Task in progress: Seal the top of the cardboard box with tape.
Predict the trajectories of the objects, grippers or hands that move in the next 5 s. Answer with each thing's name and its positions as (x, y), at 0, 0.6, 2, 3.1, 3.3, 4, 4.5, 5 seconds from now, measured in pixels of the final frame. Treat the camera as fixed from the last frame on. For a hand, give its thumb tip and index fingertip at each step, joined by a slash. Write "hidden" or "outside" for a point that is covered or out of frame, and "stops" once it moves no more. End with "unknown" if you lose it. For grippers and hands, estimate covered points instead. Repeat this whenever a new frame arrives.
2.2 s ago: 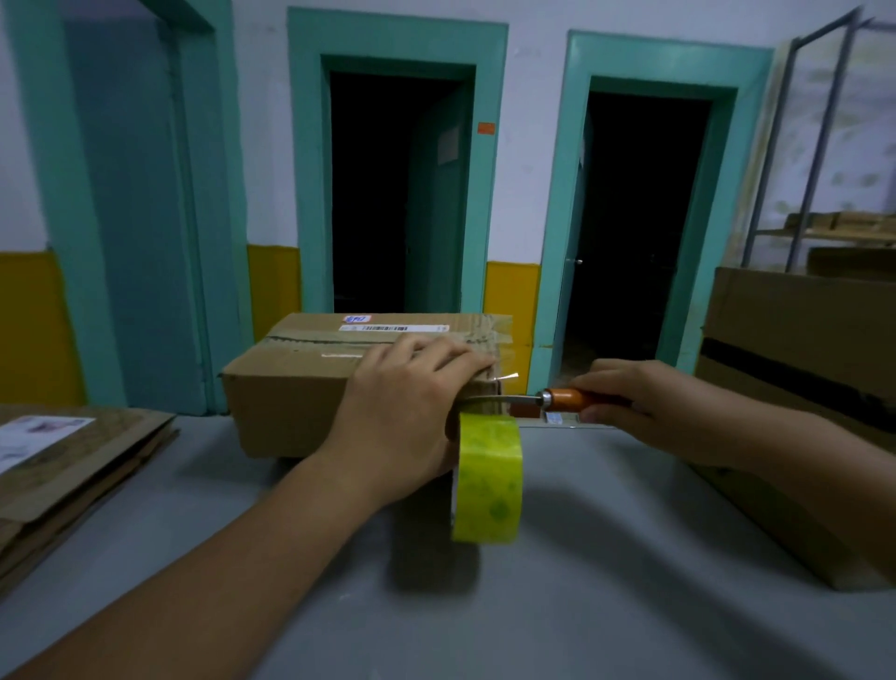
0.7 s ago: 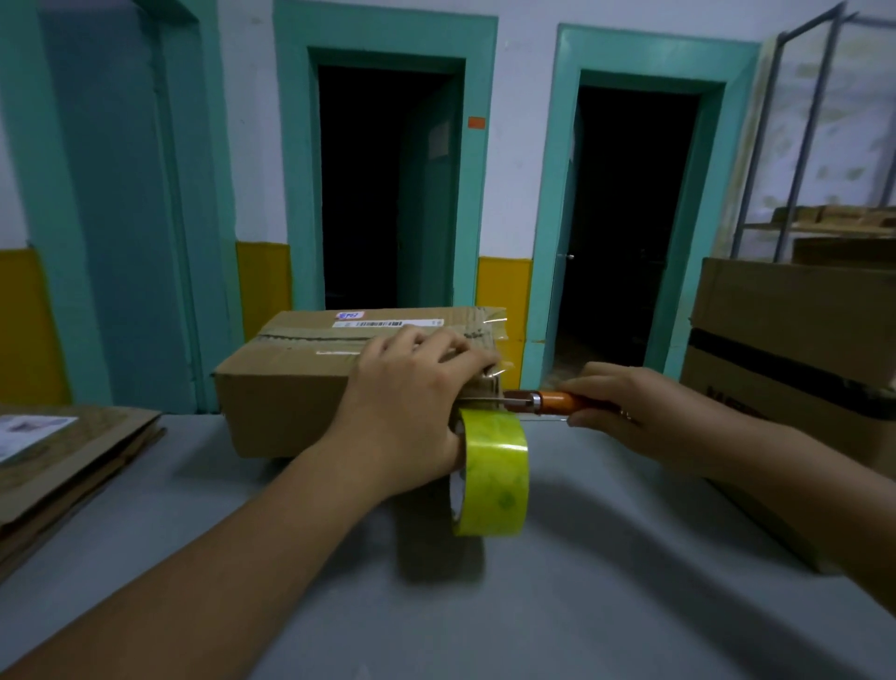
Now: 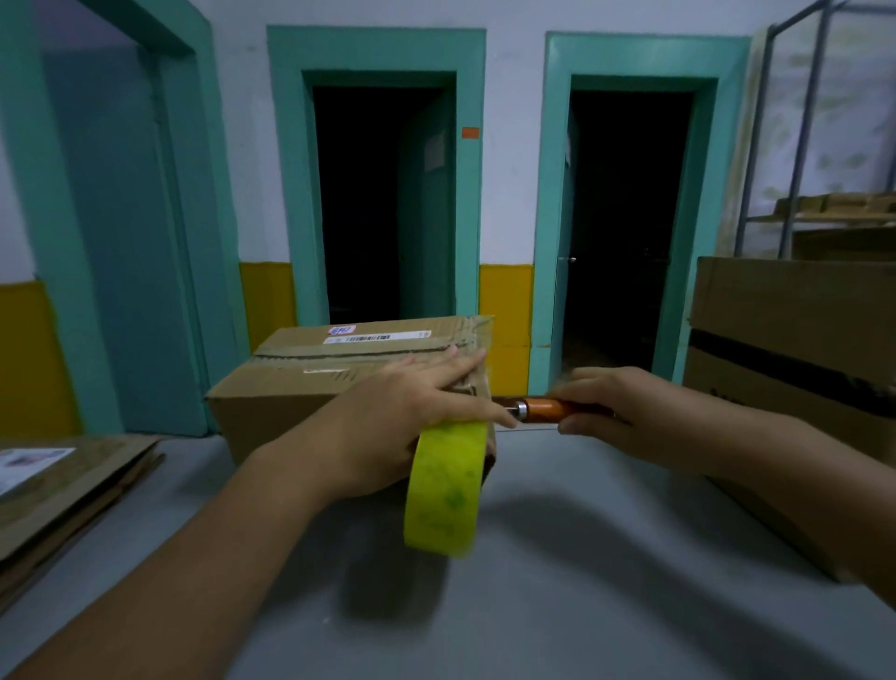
small cardboard box: (350, 393) (348, 399) (372, 427) (370, 427) (371, 424) (379, 418) (369, 415) (374, 412)
yellow tape roll: (447, 488) (435, 507) (443, 535) (450, 528) (445, 529) (440, 537) stops
curved knife with wooden handle: (532, 409) (550, 445) (568, 542) stops
left hand: (466, 442)/(521, 396) (481, 465)/(521, 449) (463, 492)/(498, 463) (459, 494)/(494, 460) (462, 494)/(492, 464) (475, 494)/(495, 479) (474, 496)/(493, 477) (477, 495)/(496, 471)
right hand: (558, 426)/(541, 415) (577, 454)/(559, 445) (480, 435)/(486, 403) (499, 433)/(494, 441) (497, 428)/(502, 442) (504, 439)/(505, 433) (471, 362)/(479, 333) (509, 350)/(494, 352)

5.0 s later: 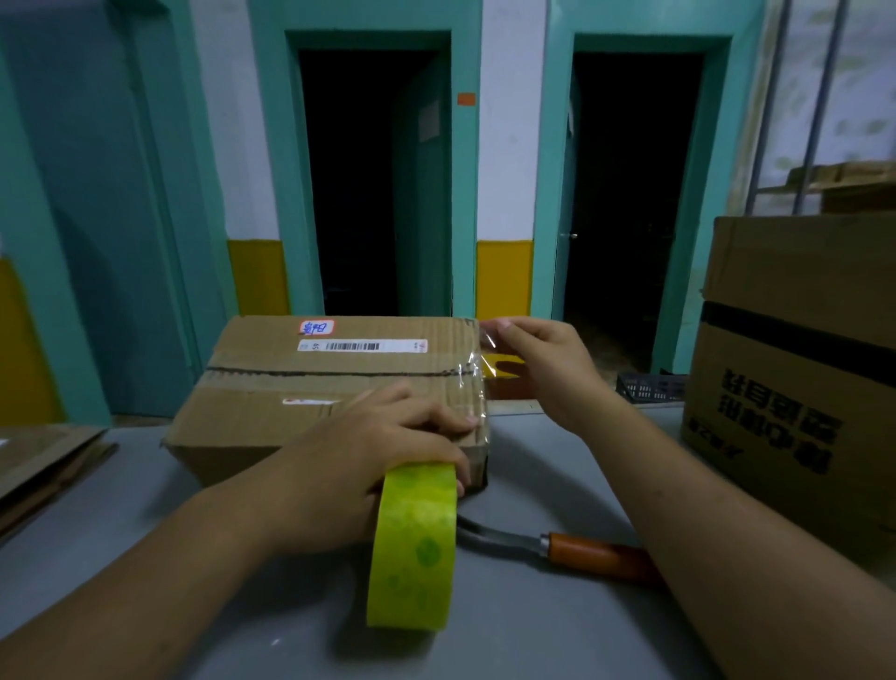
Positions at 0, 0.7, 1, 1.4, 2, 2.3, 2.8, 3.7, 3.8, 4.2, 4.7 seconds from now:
small cardboard box: (333, 398) (335, 401) (326, 401) (323, 401) (321, 400) (379, 378) (507, 348) (503, 340) (508, 334) (493, 352) (511, 376)
yellow tape roll: (413, 545) (415, 543) (415, 540) (418, 540) (419, 542) (394, 495) (386, 487) (367, 468) (367, 467) (390, 504) (354, 496)
left hand: (454, 493)/(477, 466) (453, 494)/(477, 470) (447, 492)/(472, 470) (445, 493)/(467, 469) (448, 499)/(475, 464) (428, 447)/(442, 421) (406, 437)/(429, 429) (403, 419)/(422, 410) (400, 422)/(420, 405) (427, 427)/(443, 443) (382, 460)/(405, 444)
right hand: (498, 325)/(481, 328) (482, 334)/(479, 328) (476, 343)/(443, 344) (457, 344)/(467, 338) (444, 364)/(423, 389) (492, 348)/(486, 369) (609, 326)/(603, 343) (611, 346)/(596, 352) (609, 352)/(593, 355) (593, 356)/(578, 366) (612, 347)/(606, 361)

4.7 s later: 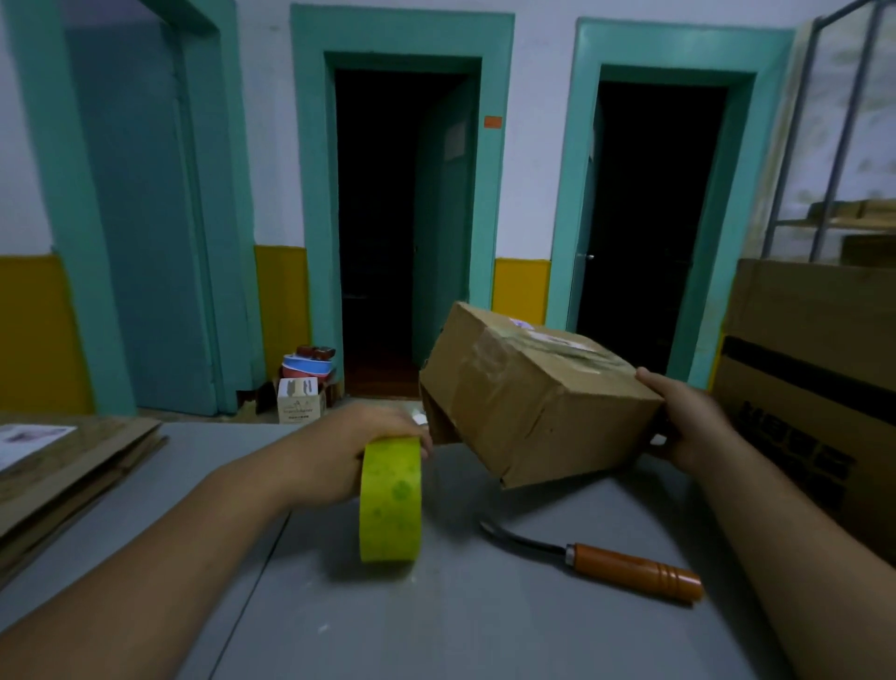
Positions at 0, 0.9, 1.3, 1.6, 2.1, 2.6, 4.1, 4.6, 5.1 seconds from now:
small cardboard box: (535, 395) (516, 447) (519, 445) (507, 443) (493, 439) (484, 435) stops
yellow tape roll: (392, 499) (393, 495) (395, 495) (410, 503) (422, 498) (447, 499) (454, 377) (452, 358) (440, 410)
left hand: (418, 468)/(441, 454) (420, 465)/(438, 456) (416, 471)/(434, 460) (430, 475)/(448, 456) (448, 459)/(462, 441) (454, 456)/(470, 413) (384, 323)/(422, 368) (389, 314)/(447, 332) (472, 440)/(467, 338)
right hand: (635, 374)/(627, 387) (523, 381)/(534, 392) (467, 448)/(460, 394) (511, 441)/(477, 399) (478, 461)/(477, 417) (481, 401)/(479, 393) (503, 380)/(492, 315) (494, 376)/(492, 320) (493, 355)/(476, 345)

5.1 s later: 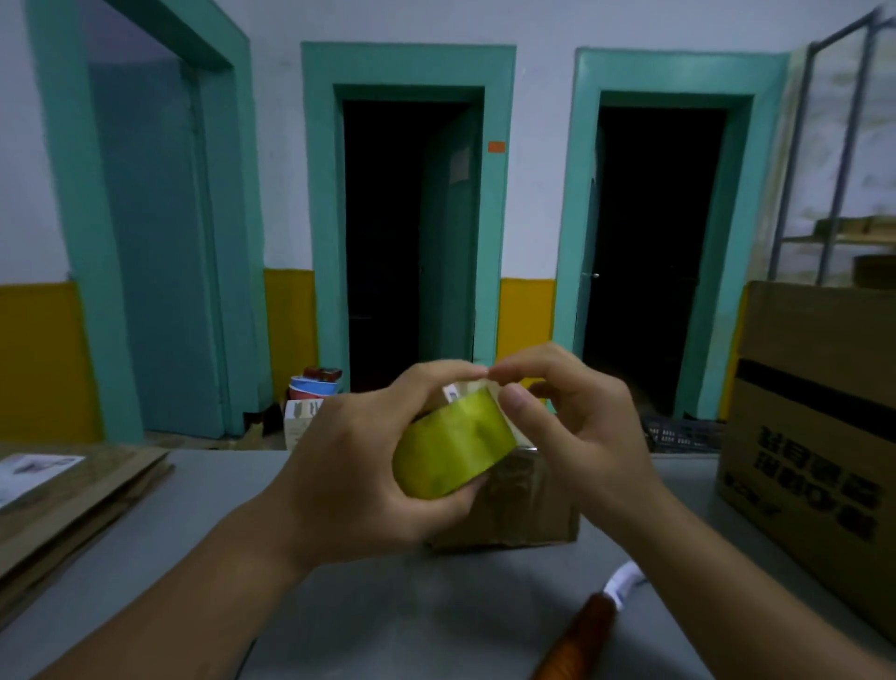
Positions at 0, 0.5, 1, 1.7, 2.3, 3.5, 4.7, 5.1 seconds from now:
yellow tape roll: (452, 443) (438, 431) (431, 427) (433, 426) (422, 417) (422, 424) (439, 437) (432, 439)
left hand: (485, 474)/(478, 369) (490, 471)/(469, 365) (483, 480)/(463, 361) (475, 498)/(478, 382) (458, 482)/(465, 375) (471, 494)/(468, 376) (491, 515)/(492, 383) (495, 523)/(492, 372)
right hand: (505, 385)/(487, 375) (487, 399)/(474, 373) (487, 404)/(476, 380) (490, 399)/(472, 422) (482, 414)/(475, 403) (494, 399)/(486, 400) (493, 407)/(494, 399) (499, 405)/(499, 390)

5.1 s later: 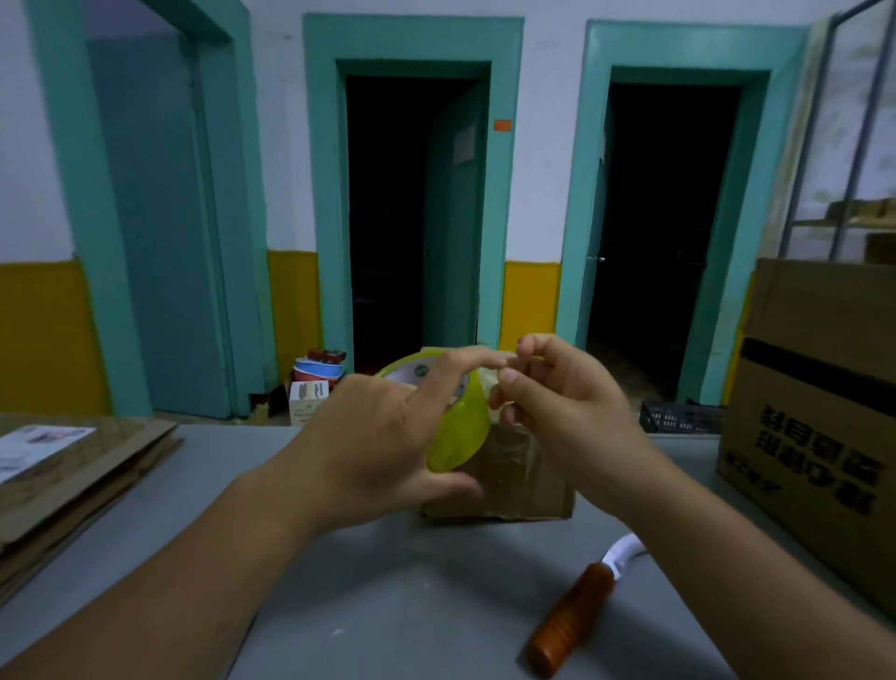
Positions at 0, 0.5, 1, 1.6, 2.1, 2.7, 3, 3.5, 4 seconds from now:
yellow tape roll: (434, 409) (429, 415) (439, 419) (429, 412) (433, 416) (436, 427) (440, 427) (436, 426) (428, 424)
left hand: (496, 492)/(495, 344) (485, 497)/(495, 349) (492, 502)/(503, 354) (477, 494)/(487, 341) (485, 505)/(498, 355) (489, 510)/(510, 372) (500, 510)/(513, 355) (502, 507)/(510, 355) (486, 504)/(499, 363)
right hand: (501, 378)/(501, 364) (488, 391)/(512, 351) (491, 383)/(500, 372) (480, 396)/(490, 355) (487, 398)/(501, 359) (490, 400)/(492, 366) (493, 392)/(486, 367) (493, 394)/(486, 373) (486, 406)/(505, 356)

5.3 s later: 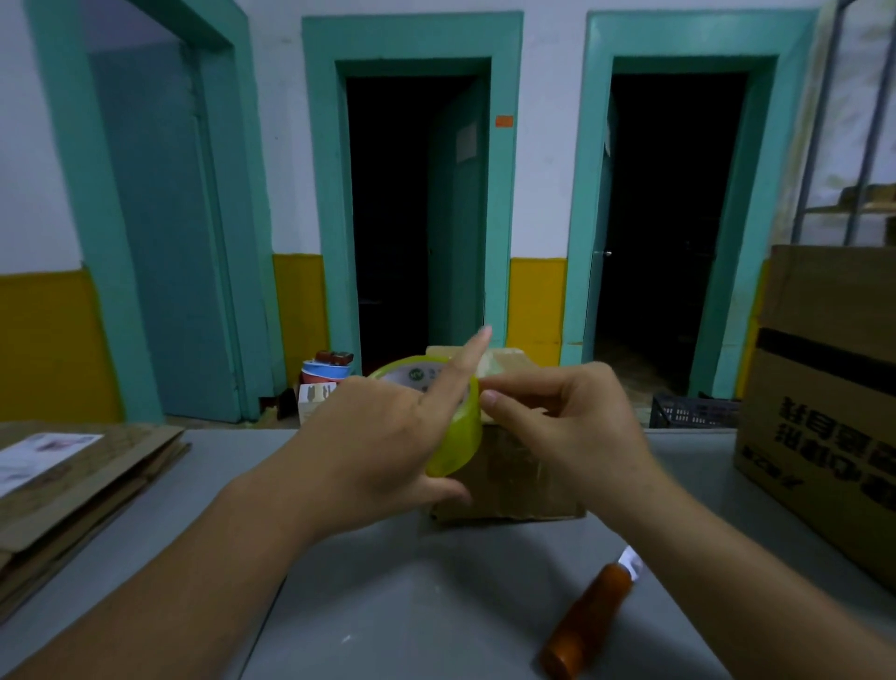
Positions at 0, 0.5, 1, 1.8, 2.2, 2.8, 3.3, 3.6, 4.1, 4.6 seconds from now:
yellow tape roll: (427, 415) (471, 383) (437, 377) (436, 393) (443, 398) (440, 402) (439, 398) (437, 400) stops
left hand: (481, 504)/(486, 316) (508, 474)/(479, 319) (485, 438)/(454, 404) (469, 454)/(448, 406) (485, 459)/(456, 398) (472, 465)/(450, 403) (495, 458)/(457, 404) (493, 460)/(455, 404) (491, 465)/(446, 409) (479, 473)/(449, 397)
right hand: (489, 401)/(477, 383) (469, 410)/(489, 315) (472, 405)/(482, 332) (497, 384)/(489, 377) (502, 382)/(495, 371) (503, 383)/(493, 376) (502, 384)/(490, 368) (496, 391)/(489, 371) (500, 388)/(491, 370) (499, 389)/(492, 378)

